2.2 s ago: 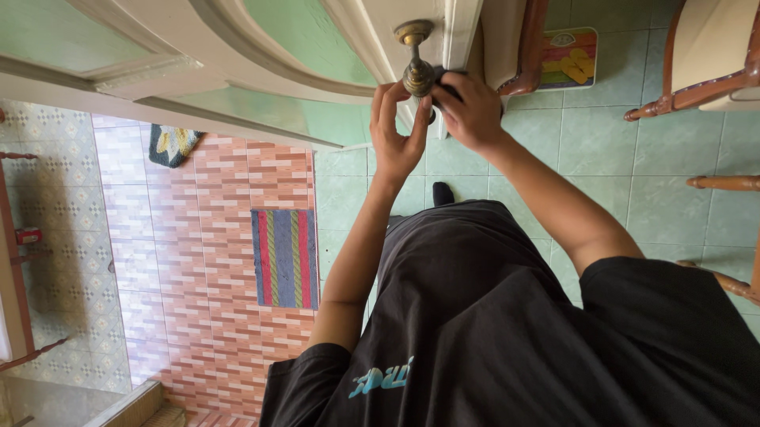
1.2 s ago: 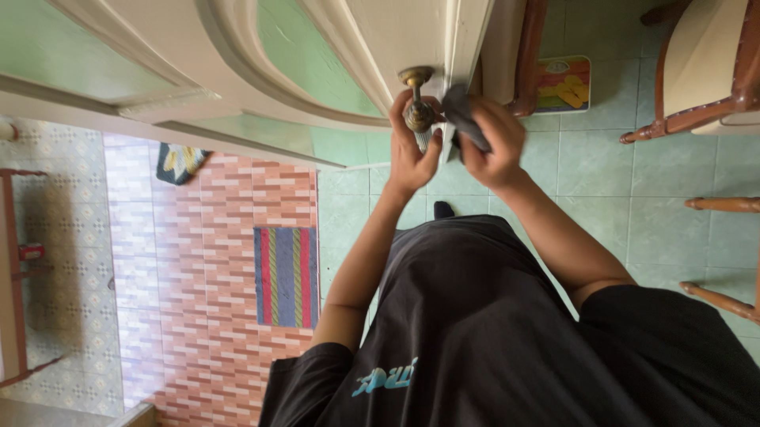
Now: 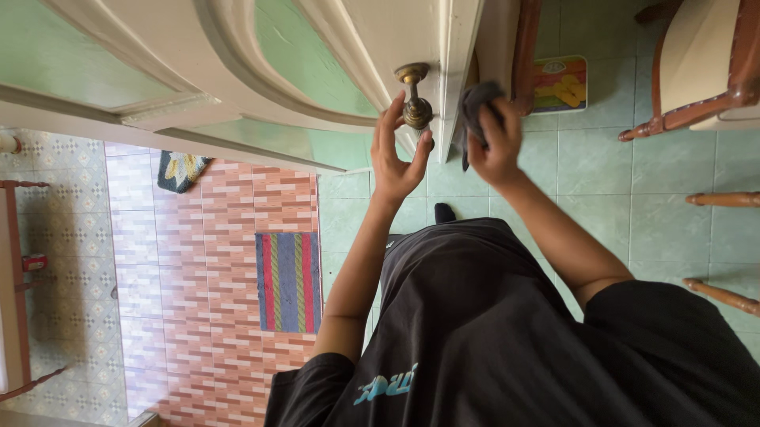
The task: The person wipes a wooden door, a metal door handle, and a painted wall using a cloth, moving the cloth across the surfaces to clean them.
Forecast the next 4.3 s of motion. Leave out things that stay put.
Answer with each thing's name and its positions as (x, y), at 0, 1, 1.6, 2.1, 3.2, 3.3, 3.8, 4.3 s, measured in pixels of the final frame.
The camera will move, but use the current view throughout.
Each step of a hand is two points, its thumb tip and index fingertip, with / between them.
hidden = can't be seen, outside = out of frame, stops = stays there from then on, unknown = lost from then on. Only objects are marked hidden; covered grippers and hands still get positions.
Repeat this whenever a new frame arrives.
dark gray cloth: (480, 107) outside outside outside (384, 15) (388, 13) outside outside
left hand: (426, 133)/(401, 95) outside outside (364, 50)/(369, 23) (344, 48)/outside (340, 49)/outside (350, 66)/(324, 30) (349, 73)/(326, 43)
right hand: (472, 125)/(480, 107) outside outside outside (359, 48)/(343, 31) (359, 41)/(346, 23) outside outside

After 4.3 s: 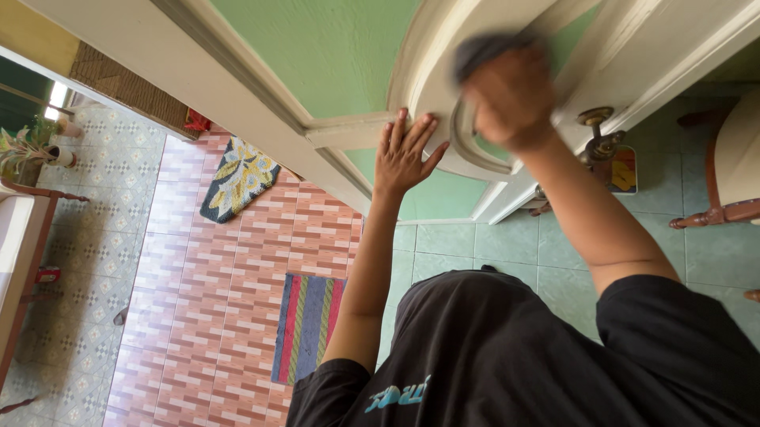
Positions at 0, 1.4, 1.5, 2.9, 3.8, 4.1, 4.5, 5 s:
dark gray cloth: (499, 57) (495, 226) (493, 223) (458, 183) (403, 204) (397, 210) (379, 206) (362, 203)
left hand: (443, 141)/(432, 115) (406, 165)/(405, 136) (393, 193)/(398, 156) (335, 207)/(310, 190) (349, 206)/(328, 194) (349, 205)/(335, 191) (350, 206)/(336, 194) (356, 215)/(344, 202)
right hand: (477, 87)/(470, 76) (497, 225)/(496, 209) (492, 223)/(491, 207) (444, 191)/(461, 188) (385, 196)/(392, 193) (375, 211)/(364, 210) (364, 198)/(353, 191) (329, 202)/(319, 200)

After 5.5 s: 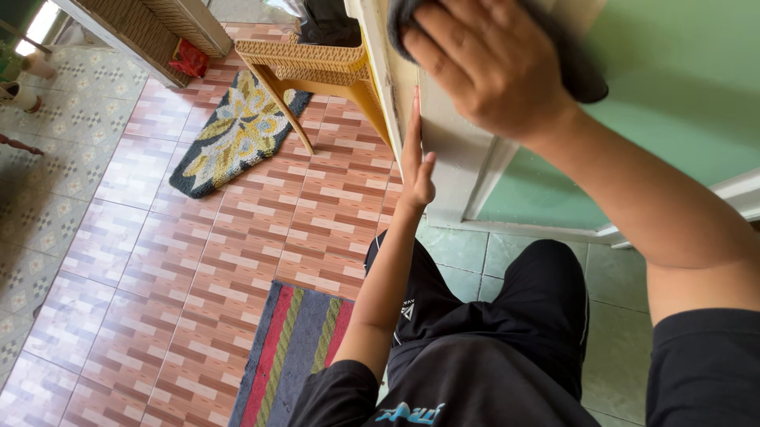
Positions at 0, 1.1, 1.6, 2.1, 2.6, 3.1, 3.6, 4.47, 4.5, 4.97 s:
dark gray cloth: (522, 33) (482, 175) (477, 91) (545, 144) outside outside outside outside outside (746, 36)
left hand: (432, 151)/(415, 103) (411, 152)/(414, 109) (372, 149)/(381, 104) (506, 133)/(507, 85) (502, 122)/(486, 63) (594, 17)/outside (597, 30)/outside (614, 43)/outside (616, 46)/outside (662, 106)/(653, 4)
right hand: (431, 52)/(418, 31) (460, 188)/(447, 178) (462, 107)/(462, 85) (533, 158)/(539, 141) (570, 8)/outside outside outside outside outside (705, 48)/(747, 23)

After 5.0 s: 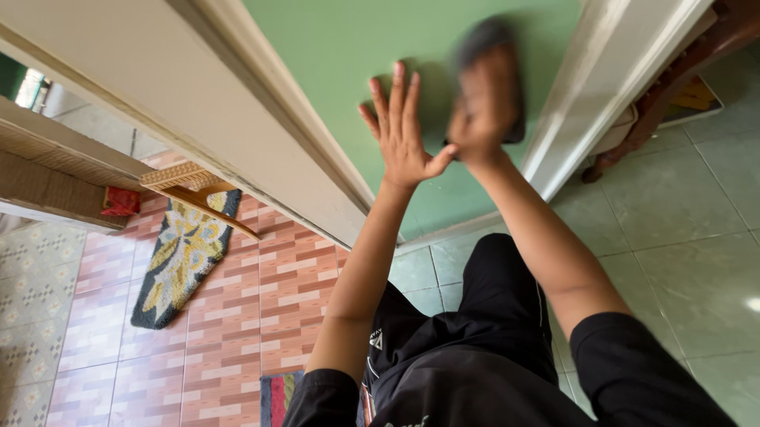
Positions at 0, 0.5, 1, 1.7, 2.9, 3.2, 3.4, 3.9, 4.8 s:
dark gray cloth: (489, 71) (527, 82) (523, 155) (502, 169) (358, 192) (399, 240) (406, 248) (388, 207) (401, 297)
left hand: (457, 139)/(410, 75) (459, 151)/(416, 88) (398, 173)/(383, 139) (358, 191)/(353, 168) (292, 258)/(286, 219) (311, 254)/(304, 216) (315, 253)/(311, 215) (326, 255)/(314, 218) (371, 260)/(335, 241)
right hand: (472, 86)/(481, 64) (539, 49)/(550, 28) (518, 160)/(540, 147) (491, 175)/(513, 163) (338, 213)/(326, 209) (375, 258)/(361, 254) (387, 266)/(374, 260) (375, 223)/(370, 216) (407, 274)/(404, 271)

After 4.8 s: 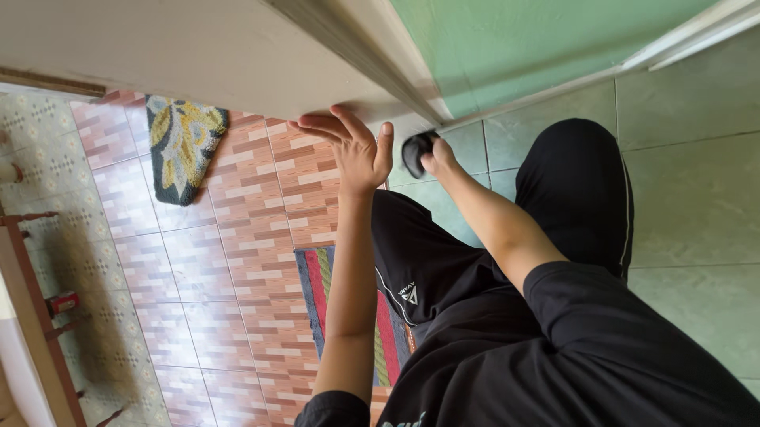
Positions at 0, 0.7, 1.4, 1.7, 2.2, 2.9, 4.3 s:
dark gray cloth: (417, 153) (455, 125) (406, 153) (409, 146) (381, 120) (365, 84) (465, 51)
left hand: (385, 125)/(331, 106) (434, 138)/(447, 130) (420, 146)/(414, 153) (396, 143)/(397, 147) (420, 105)/(380, 111) (396, 61)/(356, 70) (521, 93)/(503, 57)
right hand: (423, 122)/(419, 120) (445, 144)/(427, 131) (446, 112)/(421, 96) (442, 109)/(418, 87) (424, 68)/(404, 44) (411, 23)/outside (591, 45)/outside

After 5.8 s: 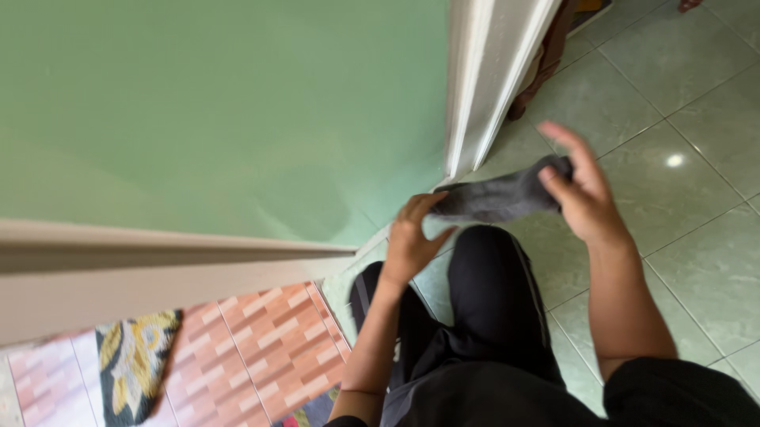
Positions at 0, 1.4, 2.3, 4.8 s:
dark gray cloth: (499, 196) (495, 158) outside outside
left hand: (459, 229)/(444, 190) (490, 133)/(495, 105) outside (393, 10)/outside
right hand: (539, 174)/(541, 129) (490, 163)/(478, 155) outside outside

